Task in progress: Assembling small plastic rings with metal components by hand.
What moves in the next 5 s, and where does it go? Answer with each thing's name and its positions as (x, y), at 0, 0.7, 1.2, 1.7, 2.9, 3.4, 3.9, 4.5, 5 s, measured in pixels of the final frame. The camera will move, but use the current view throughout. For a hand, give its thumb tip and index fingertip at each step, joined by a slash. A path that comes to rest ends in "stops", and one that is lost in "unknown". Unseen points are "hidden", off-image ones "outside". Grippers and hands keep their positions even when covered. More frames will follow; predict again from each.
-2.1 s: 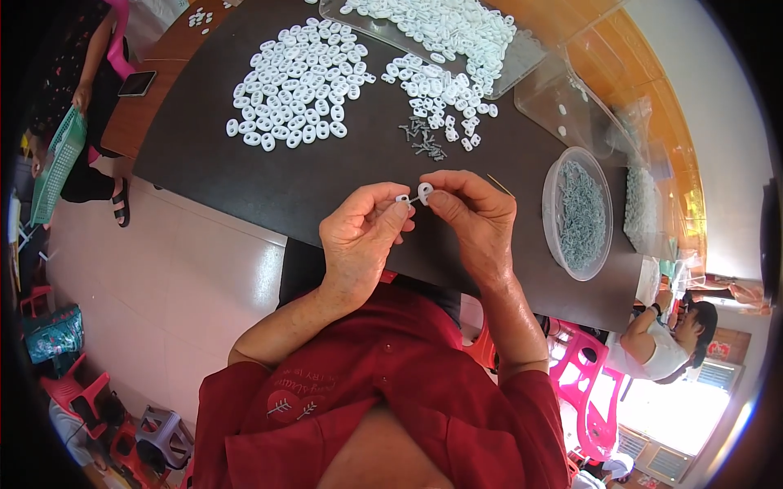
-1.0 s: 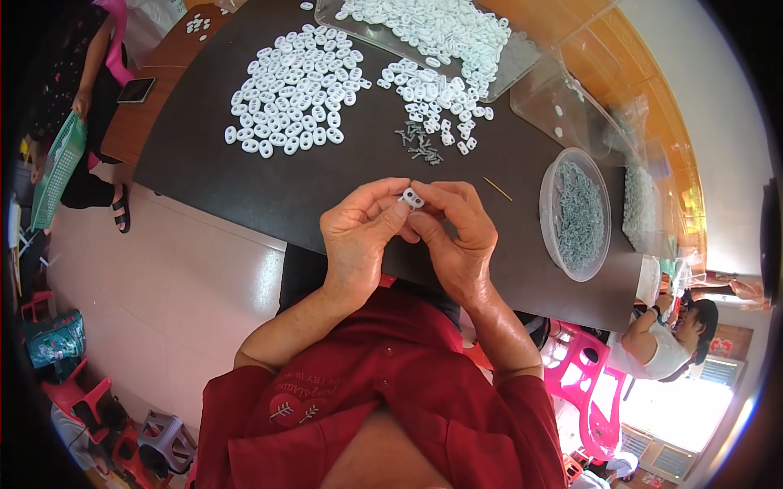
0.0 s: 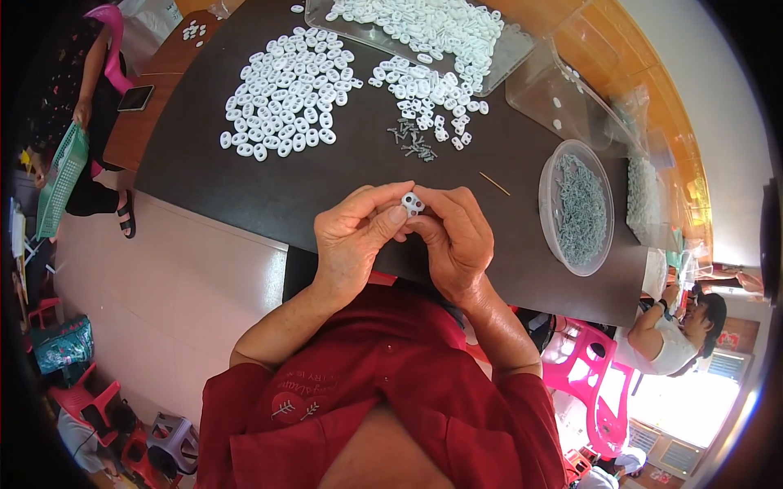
white oval plastic ring: (412, 202) (404, 204) (399, 212) (397, 212) (393, 212) (392, 209) (396, 216) (398, 210) (411, 205)
white plastic insert with metal spring: (410, 210) (404, 212) (399, 221) (396, 219) (393, 222) (393, 218) (396, 222) (398, 214) (411, 206)
left hand: (400, 211)/(407, 185) (395, 217)/(397, 189) (389, 220)/(391, 196) (388, 219)/(389, 198) (384, 218)/(385, 193) (384, 216)/(387, 193) (388, 218)/(392, 198) (388, 209)/(398, 197) (394, 212)/(402, 179)
right hand: (413, 215)/(419, 190) (413, 211)/(412, 192) (404, 218)/(407, 197) (404, 216)/(402, 199) (391, 227)/(401, 196) (392, 223)/(398, 197) (399, 218)/(401, 202) (396, 217)/(406, 200) (426, 210)/(428, 193)

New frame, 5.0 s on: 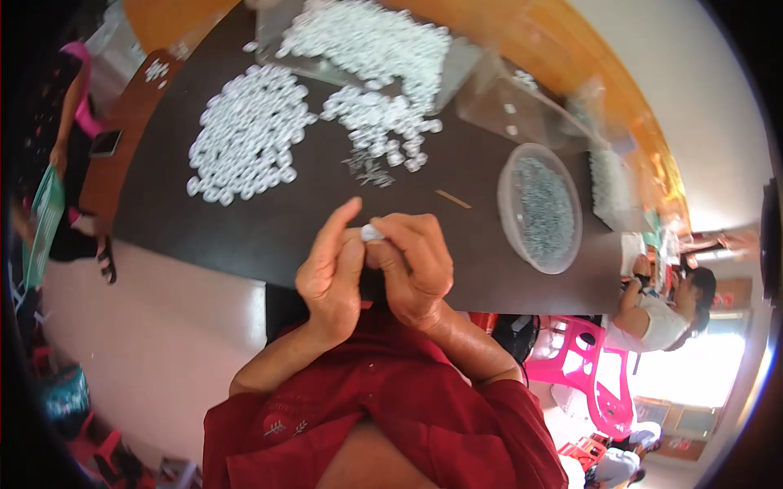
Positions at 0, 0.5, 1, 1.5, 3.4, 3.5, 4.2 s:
white oval plastic ring: (371, 232) (562, 90) hidden hidden hidden hidden hidden
white plastic insert with metal spring: (371, 233) (562, 91) hidden hidden hidden hidden hidden
small white plastic insert: (411, 165) (411, 165) (411, 165) hidden (341, 212) stops
left hand: (356, 240)/(359, 209) (362, 237)/(361, 210) (375, 208)/(381, 202) (419, 168)/(414, 170) (341, 214)/(339, 210) stops
right hand: (386, 234)/(386, 220) (582, 83)/(586, 76) outside/(603, 486) outside (430, 168)/(430, 161) (432, 168)/(433, 161) (418, 162)/(418, 161)

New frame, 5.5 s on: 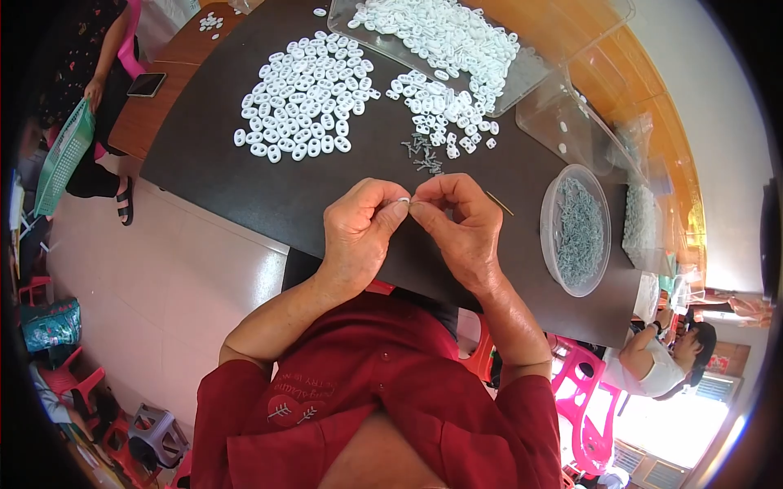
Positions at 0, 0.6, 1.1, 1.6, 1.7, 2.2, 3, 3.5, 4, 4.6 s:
white oval plastic ring: (494, 127) (494, 127) (494, 127) (492, 128) (494, 133) (450, 201) (430, 204) (418, 205) stops
left hand: (406, 205)/(405, 201) (407, 205)/(409, 195) (399, 201)/(404, 191) (397, 204)/(401, 194) (397, 205)/(402, 195) (399, 200)/(404, 192) (409, 214)/(411, 205) (405, 214)/(406, 208) (406, 211)/(409, 201) (410, 214)/(412, 187)
right hand: (416, 208)/(422, 192) (420, 203)/(420, 201) (485, 170)/(484, 159) (496, 130)/(500, 125) (497, 135)/(502, 130) (452, 205)/(455, 192) (436, 203)/(430, 188) (426, 206)/(422, 191) (426, 206)/(420, 192) (428, 206)/(422, 197)

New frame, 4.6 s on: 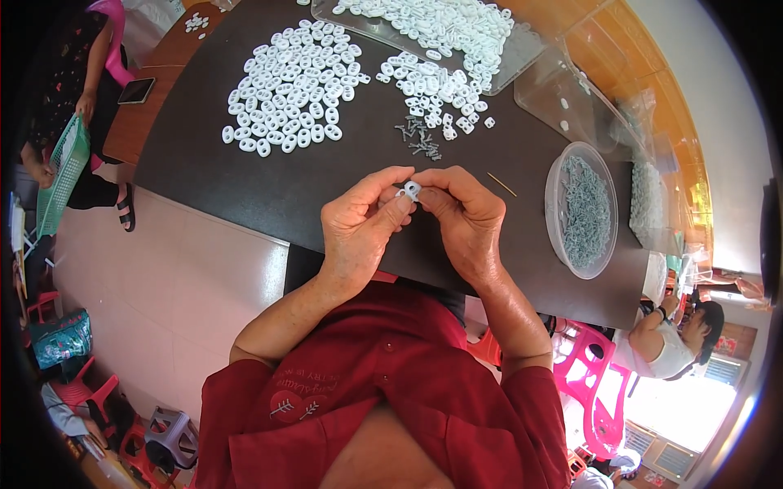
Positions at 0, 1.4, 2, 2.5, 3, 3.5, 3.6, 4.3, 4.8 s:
small white plastic insert: (403, 194) (403, 195) (410, 206) (411, 207) stops
left hand: (407, 200)/(408, 172) (403, 196)/(409, 172) (404, 205)/(411, 181) (406, 206)/(411, 180) (409, 208)/(418, 186) (406, 204)/(415, 182) (406, 206)/(416, 183) stops
right hand: (426, 190)/(420, 182) (409, 212)/(410, 184) (416, 215)/(418, 187) (418, 215)/(419, 189) (417, 217)/(425, 187) (420, 214)/(424, 186) (426, 210)/(426, 187) (429, 208)/(424, 191) (411, 220)/(421, 189)

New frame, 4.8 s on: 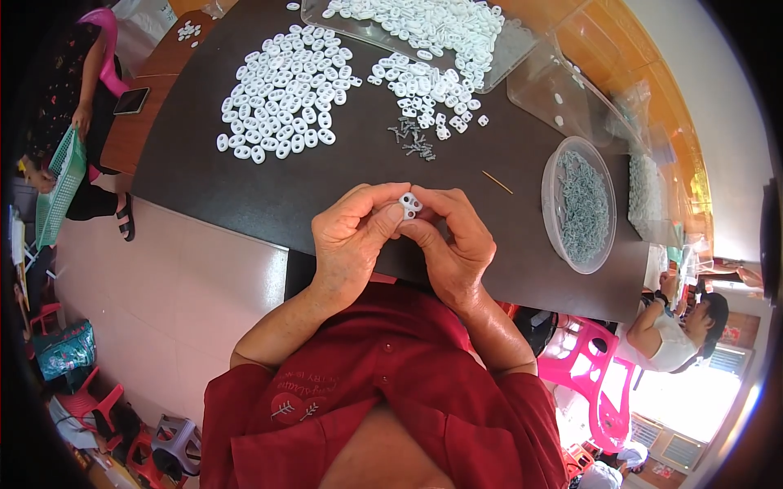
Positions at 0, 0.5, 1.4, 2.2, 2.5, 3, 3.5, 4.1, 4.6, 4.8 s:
white oval plastic ring: (410, 202) (411, 206) (412, 206) (405, 211) (407, 209) (406, 217) (408, 210) (403, 217) (398, 209) (398, 210)
left hand: (398, 209)/(405, 188) (400, 213)/(407, 194) (401, 208)/(406, 195) (395, 209)/(402, 198) (399, 220)/(403, 195) (398, 226)/(407, 202) (401, 221)/(408, 190) (392, 215)/(402, 202) (386, 212)/(397, 196) (384, 210)/(397, 194)
right hand: (407, 221)/(415, 190) (406, 220)/(417, 193) (411, 214)/(421, 195) (408, 219)/(413, 201) (420, 221)/(418, 199) (419, 226)/(415, 209) (420, 221)/(417, 203) (411, 226)/(410, 210) (405, 225)/(403, 204) (398, 231)/(404, 203)

